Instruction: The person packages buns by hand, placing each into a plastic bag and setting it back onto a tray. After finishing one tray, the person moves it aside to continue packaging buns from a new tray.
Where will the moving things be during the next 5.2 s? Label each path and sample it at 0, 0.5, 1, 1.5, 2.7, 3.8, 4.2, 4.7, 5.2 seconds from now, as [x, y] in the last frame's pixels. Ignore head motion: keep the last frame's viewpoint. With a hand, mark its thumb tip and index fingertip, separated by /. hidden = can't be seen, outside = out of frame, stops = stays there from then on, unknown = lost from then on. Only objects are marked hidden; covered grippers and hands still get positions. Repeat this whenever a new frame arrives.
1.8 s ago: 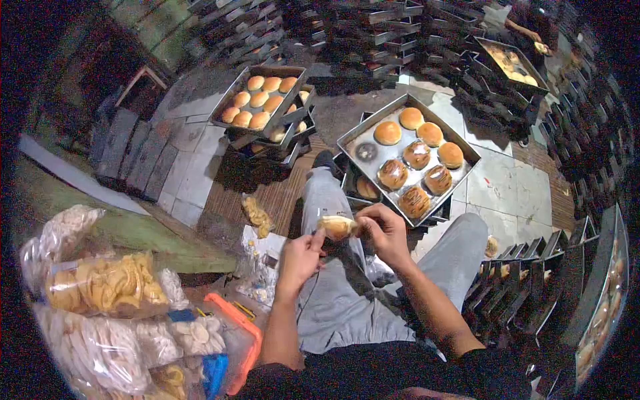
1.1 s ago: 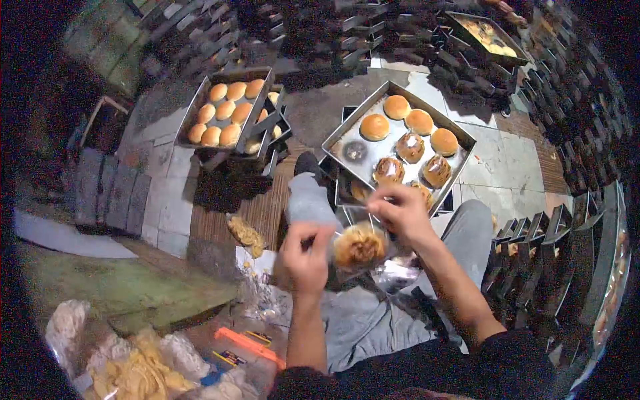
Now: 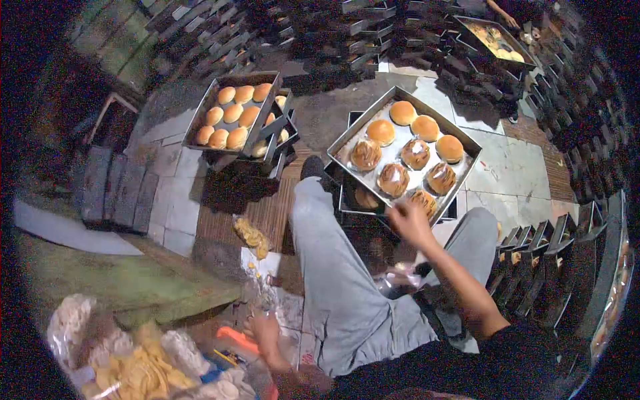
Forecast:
round golden bun: [380, 132] [380, 132] [380, 132] [380, 132] [376, 207] [340, 244] [348, 252] [323, 244] [369, 178]
clear printed plastic bag: hidden [398, 278] [403, 265] [319, 197] [373, 202] [340, 244] [347, 252] [323, 246] [369, 180]
left hand: [271, 313]/[262, 309] [397, 289]/[398, 270] [407, 256]/[416, 245] [318, 196]/[315, 189] [359, 222]/[376, 199] [334, 254]/[328, 249] [316, 257]/[313, 258] [303, 263]/[304, 272] [389, 271]/[384, 260]
right hand: [389, 209]/[394, 206] [404, 293]/[406, 284] [420, 289]/[420, 257] [363, 247]/[350, 218] [400, 261]/[395, 228] [360, 239]/[358, 231] [379, 235]/[378, 232] [350, 238]/[348, 243] [387, 170]/[377, 176]

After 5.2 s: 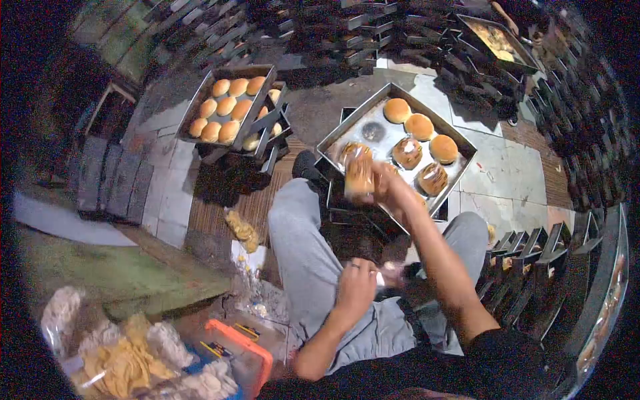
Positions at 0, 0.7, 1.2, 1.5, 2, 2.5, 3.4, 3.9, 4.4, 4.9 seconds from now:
round golden bun: [359, 176] [372, 129] stops
round golden bun: [443, 149] [443, 149] [443, 149] [443, 149] [455, 160] [339, 242] [334, 216] [324, 221] [317, 224] [322, 236]
clear printed plastic bag: [359, 178] [372, 129] stops
clear printed plastic bag: hidden [398, 267] [385, 217] [293, 185] [345, 217] [318, 201] [335, 221] [323, 223] [319, 238] [322, 237]
left hand: [373, 272]/[369, 261] [382, 267]/[381, 257] [389, 226]/[381, 205] [284, 186]/[283, 177] [327, 213]/[341, 199] [296, 210]/[322, 189] [315, 222]/[337, 201] [293, 230]/[319, 201] [282, 240]/[312, 205] [289, 248]/[315, 211]
right hand: [375, 169]/[366, 174] [412, 277]/[411, 261] [375, 279]/[387, 232] [412, 175]/[416, 161] [456, 159]/[461, 150] [361, 278]/[347, 256] [360, 276]/[362, 274] [364, 369]/[361, 365] [347, 308]/[352, 294] [352, 356]/[349, 347]

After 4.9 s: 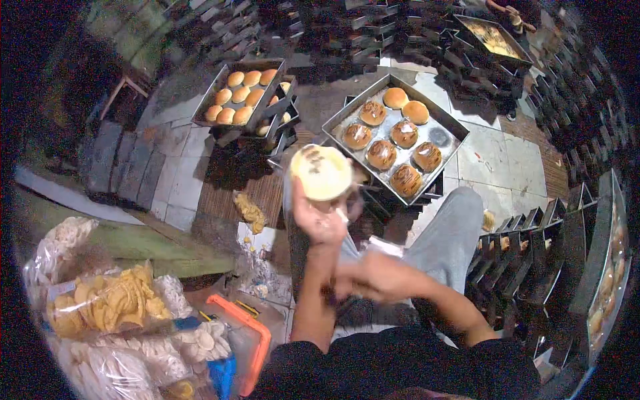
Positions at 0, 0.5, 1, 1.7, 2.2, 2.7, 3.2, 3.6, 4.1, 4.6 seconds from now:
round golden bun: [321, 173] [295, 178] [313, 184] [330, 216] [338, 226] [329, 196] [318, 227] [388, 195] [441, 134] [441, 134]
clear printed plastic bag: [321, 175] [292, 179] [313, 187] [331, 217] [340, 227] [331, 196] [319, 228] [388, 196] [441, 134] [441, 134]
clear printed plastic bag: hidden hidden hidden hidden hidden hidden hidden hidden [378, 243] [391, 242]
left hand: [293, 180]/[316, 155] [260, 186]/[290, 160] [280, 189]/[308, 168] [312, 222]/[307, 211] [301, 209]/[295, 210] [288, 175]/[285, 181] [301, 235]/[300, 238] [380, 229]/[375, 217] [371, 259]/[370, 254] [384, 253]/[382, 240]
right hand: [346, 294]/[343, 285] [346, 273]/[351, 265] [338, 239]/[344, 233] [346, 202]/[346, 197] [354, 196]/[353, 195] [348, 165]/[349, 169] [339, 213]/[336, 225] [399, 174]/[391, 173] [380, 263]/[381, 252] [401, 235]/[399, 224]

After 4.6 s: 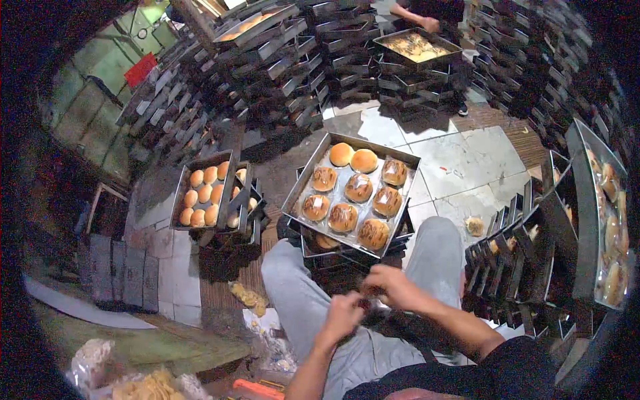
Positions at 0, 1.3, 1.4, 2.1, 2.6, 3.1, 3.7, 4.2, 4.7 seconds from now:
round golden bun: [364, 161] [364, 161] [364, 161] [366, 160] [407, 177] [349, 282] [309, 248] [292, 262] [305, 301]
clear printed plastic bag: [368, 302] [363, 241] [340, 232] [289, 247] [297, 242] [285, 246] [315, 242] [301, 263] [307, 299]
left hand: [367, 311]/[362, 300] [343, 265]/[318, 239] [326, 242]/[335, 235] [262, 241]/[274, 229] [267, 243]/[279, 229] [252, 258]/[265, 243] [286, 261]/[302, 242] [260, 268]/[283, 251] [279, 304]/[279, 304]
right hand: [372, 295]/[367, 286] [346, 290]/[345, 235] [320, 293]/[326, 244] [363, 148]/[373, 153] [424, 185]/[411, 177] [356, 308]/[341, 276] [310, 282]/[300, 270] [321, 285]/[317, 270] [315, 300]/[312, 293]

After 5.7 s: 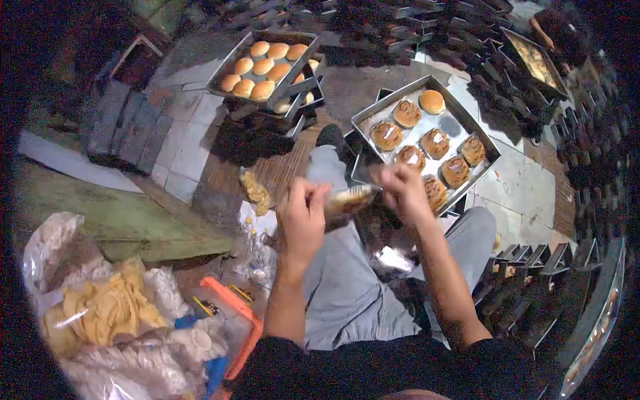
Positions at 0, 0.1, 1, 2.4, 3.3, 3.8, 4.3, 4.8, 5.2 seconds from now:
round golden bun: [349, 201] [338, 209] [454, 127] stops
round golden bun: [432, 101] [432, 101] [432, 101] [432, 101] [453, 143] [400, 177] [394, 162] [367, 214] [372, 220]
clear printed plastic bag: [349, 201] [338, 211] [454, 127] stops
clear printed plastic bag: hidden hidden [402, 245] [396, 178] [339, 133] [382, 165] [388, 165] [360, 215] [364, 216]
left hand: [324, 186]/[316, 194] [319, 215]/[314, 222] [399, 239]/[396, 234] [402, 173]/[398, 171] [331, 118]/[340, 111] [368, 162]/[389, 153] [366, 159]/[386, 152] [346, 217]/[362, 214] [333, 212]/[333, 209]
right hand: [382, 173]/[380, 178] [374, 202]/[369, 209] [398, 261]/[400, 254] [388, 229]/[405, 194] [469, 142]/[451, 135] [399, 223]/[403, 193] [386, 210]/[387, 202] [399, 224]/[398, 217] [398, 218]/[397, 207]

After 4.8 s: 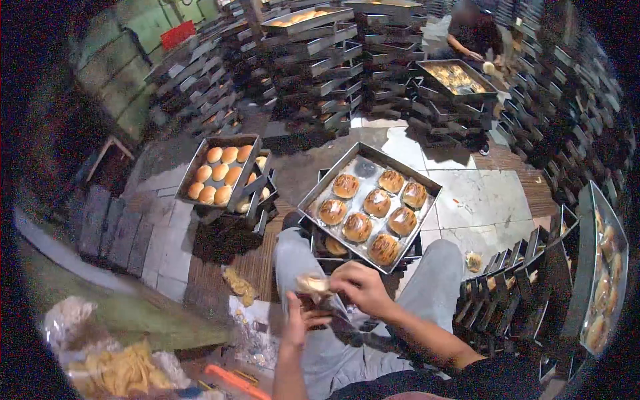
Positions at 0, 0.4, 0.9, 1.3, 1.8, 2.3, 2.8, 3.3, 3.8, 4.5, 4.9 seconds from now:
bun in clear plastic bag: [332, 211] [332, 211] [332, 211] [332, 211] [332, 211] [332, 211] [335, 202] [448, 225] [611, 259] hidden hidden
round golden bun: [345, 186] [345, 186] [345, 186] [345, 186] [345, 186] [345, 186] [346, 178] [458, 200] [620, 246] hidden hidden
round golden bun: [414, 195] [414, 195] [414, 195] [414, 195] [414, 195] [414, 195] [419, 180] [536, 232] hidden hidden hidden
round golden bun: [391, 181] [391, 181] [391, 181] [391, 181] [391, 181] [391, 181] [394, 172] [511, 209] hidden hidden hidden
round golden bun: [313, 284] [316, 288] [301, 275] [305, 291] [322, 288] [362, 158] [367, 162] [486, 187] hidden hidden hidden
square metal baking tray: [370, 206] [370, 206] [370, 206] [370, 206] [370, 206] [370, 206] [374, 196] [586, 186] [610, 289] [617, 274] [617, 274]
clear printed plastic bag: [345, 186] [345, 186] [345, 186] [345, 186] [345, 186] [345, 186] [346, 178] [458, 200] [620, 246] hidden hidden
clear printed plastic bag: [414, 195] [414, 195] [414, 195] [414, 195] [414, 195] [414, 195] [419, 180] [536, 232] hidden hidden hidden
clear printed plastic bag: [391, 181] [391, 181] [391, 181] [391, 181] [391, 181] [391, 181] [394, 172] [511, 209] hidden hidden hidden
clear printed plastic bag: [313, 286] [316, 286] [307, 274] [308, 289] [322, 289] [362, 158] [367, 162] [486, 187] hidden hidden hidden
left hand: [294, 290]/[311, 285] [282, 289]/[281, 286] [262, 271]/[258, 276] [262, 267]/[260, 272] [312, 306]/[303, 296] [280, 335]/[273, 330] [288, 279]/[275, 265] [348, 298]/[344, 286] [370, 309]/[366, 297] [355, 307]/[352, 306] [352, 308]/[347, 305]
right hand: [335, 285]/[334, 280] [327, 282]/[322, 273] [314, 250]/[317, 256] [302, 252]/[305, 257] [333, 272]/[326, 275] [392, 216]/[401, 208] [403, 254]/[397, 258] [609, 310]/[604, 292] unknown

